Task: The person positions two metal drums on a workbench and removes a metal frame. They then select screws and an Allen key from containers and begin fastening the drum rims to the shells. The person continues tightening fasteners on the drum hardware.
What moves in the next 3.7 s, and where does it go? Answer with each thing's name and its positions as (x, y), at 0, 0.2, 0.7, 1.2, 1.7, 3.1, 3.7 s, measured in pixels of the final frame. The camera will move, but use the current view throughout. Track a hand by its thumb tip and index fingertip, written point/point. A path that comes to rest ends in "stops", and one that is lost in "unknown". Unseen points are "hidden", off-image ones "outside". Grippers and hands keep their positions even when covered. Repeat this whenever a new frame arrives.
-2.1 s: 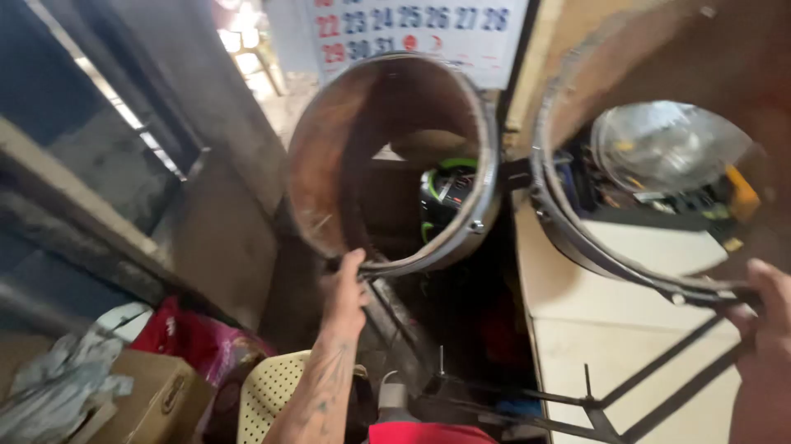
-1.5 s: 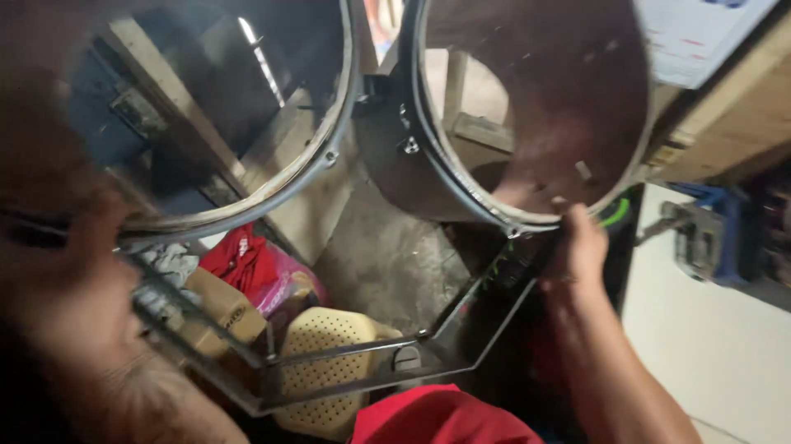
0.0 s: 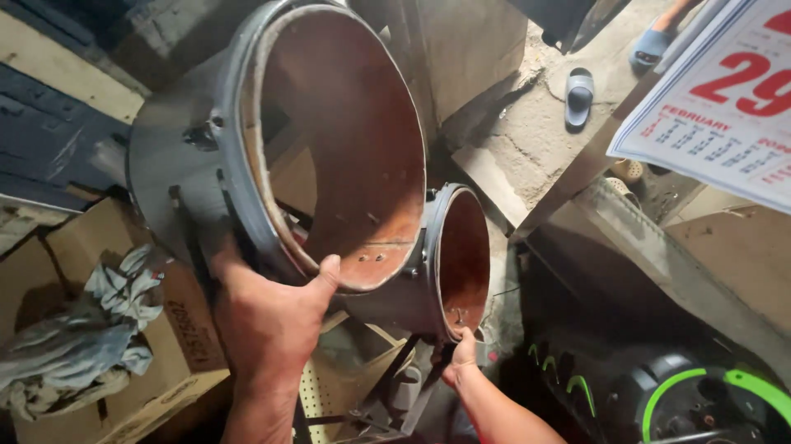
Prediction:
open twin drum shells on a metal frame: (346, 222) (357, 212) (365, 180) (364, 179) (360, 164) (375, 164) (372, 163)
left hand: (332, 261)/(238, 240) (369, 236)/(271, 208) (379, 189)/(322, 148) (366, 175)/(328, 125) (383, 174)/(351, 115) (396, 165)/(364, 113) (397, 160)/(366, 111)
right hand: (453, 329)/(447, 338) (456, 328)/(454, 337) (452, 321)/(435, 321) (443, 322)/(437, 325) (439, 316)/(432, 322) (438, 307)/(424, 307) (448, 304)/(435, 305)

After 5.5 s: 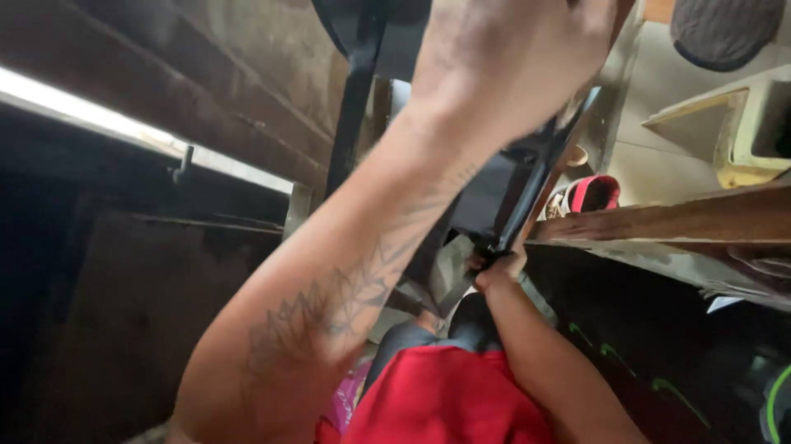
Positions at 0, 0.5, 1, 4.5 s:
open twin drum shells on a metal frame: (476, 166) outside outside hidden
grey twin drums with torn clear heads on a metal frame: (434, 74) (434, 74) (434, 74) (441, 204)
right hand: (510, 228)/(493, 238) (583, 109)/(545, 100) outside outside

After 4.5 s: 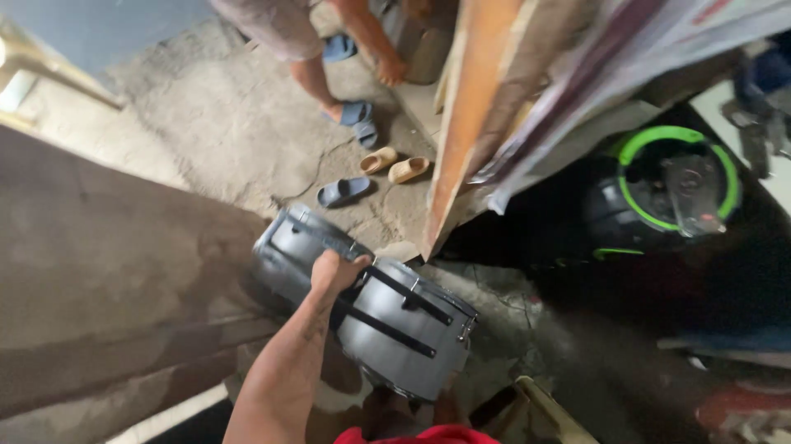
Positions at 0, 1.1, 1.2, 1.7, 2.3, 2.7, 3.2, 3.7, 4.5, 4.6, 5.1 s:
grey twin drums with torn clear heads on a metal frame: (356, 294) (556, 363) (572, 364) (721, 417) outside outside outside outside outside outside outside
left hand: (368, 258)/(345, 264) (598, 373)/(593, 382) (616, 398)/(612, 404) (479, 314)/(467, 336) (674, 419)/outside outside outside outside outside outside outside
right hand: (590, 423)/(598, 414) (600, 337)/(585, 346) (616, 347)/(606, 355) outside outside outside outside outside outside outside outside

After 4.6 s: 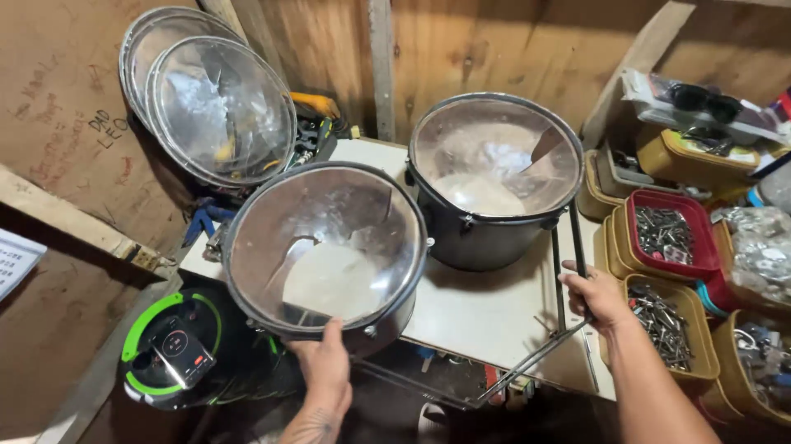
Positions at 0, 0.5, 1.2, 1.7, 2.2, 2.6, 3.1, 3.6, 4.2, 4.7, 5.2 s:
grey twin drums with torn clear heads on a metal frame: (418, 224) (442, 204) (456, 193) (456, 193) (461, 191) (456, 198) (461, 199) (458, 200) (444, 197) stops
left hand: (337, 320)/(299, 324) (354, 301)/(342, 296) (331, 333)/(303, 313) (330, 331)/(325, 287) (335, 315)/(328, 298) (330, 319)/(325, 300) (329, 346)/(329, 358) (338, 345)/(341, 342) (295, 306)/(271, 278) (304, 309)/(285, 268) (295, 314)/(287, 272)
right hand: (562, 277)/(562, 263) (573, 239)/(594, 221) (512, 320)/(517, 305) (428, 295)/(431, 281) (429, 319)/(435, 323) (427, 329)/(428, 331) (430, 330)/(429, 330) (425, 321)/(433, 326) (581, 333)/(599, 321) (543, 347)/(529, 350) (512, 339)/(502, 347)

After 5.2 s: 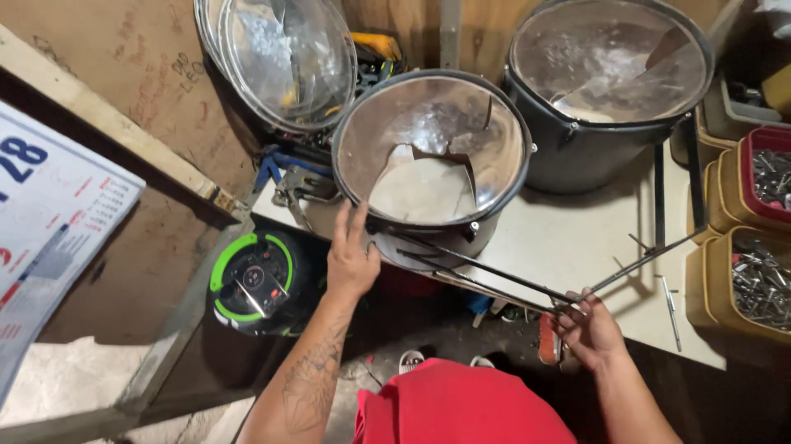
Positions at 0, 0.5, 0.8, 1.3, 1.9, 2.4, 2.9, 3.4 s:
grey twin drums with torn clear heads on a metal frame: (519, 142) (515, 147) (499, 163) (509, 177) (490, 192) (510, 189) (518, 183) (530, 163)
left hand: (370, 247)/(364, 205) (369, 235)/(355, 206) (335, 227)/(315, 185) (328, 220)/(285, 171) (380, 345)/(332, 262) (379, 324)/(327, 271) (341, 297)/(311, 237) (332, 250)/(324, 225)
right hand: (585, 290)/(571, 298) (568, 296)/(567, 306) (575, 329)/(571, 323) (593, 211)/(594, 201) (527, 102)/(554, 109) (521, 271)/(574, 261) (529, 232)/(573, 206) (525, 186)/(573, 154)

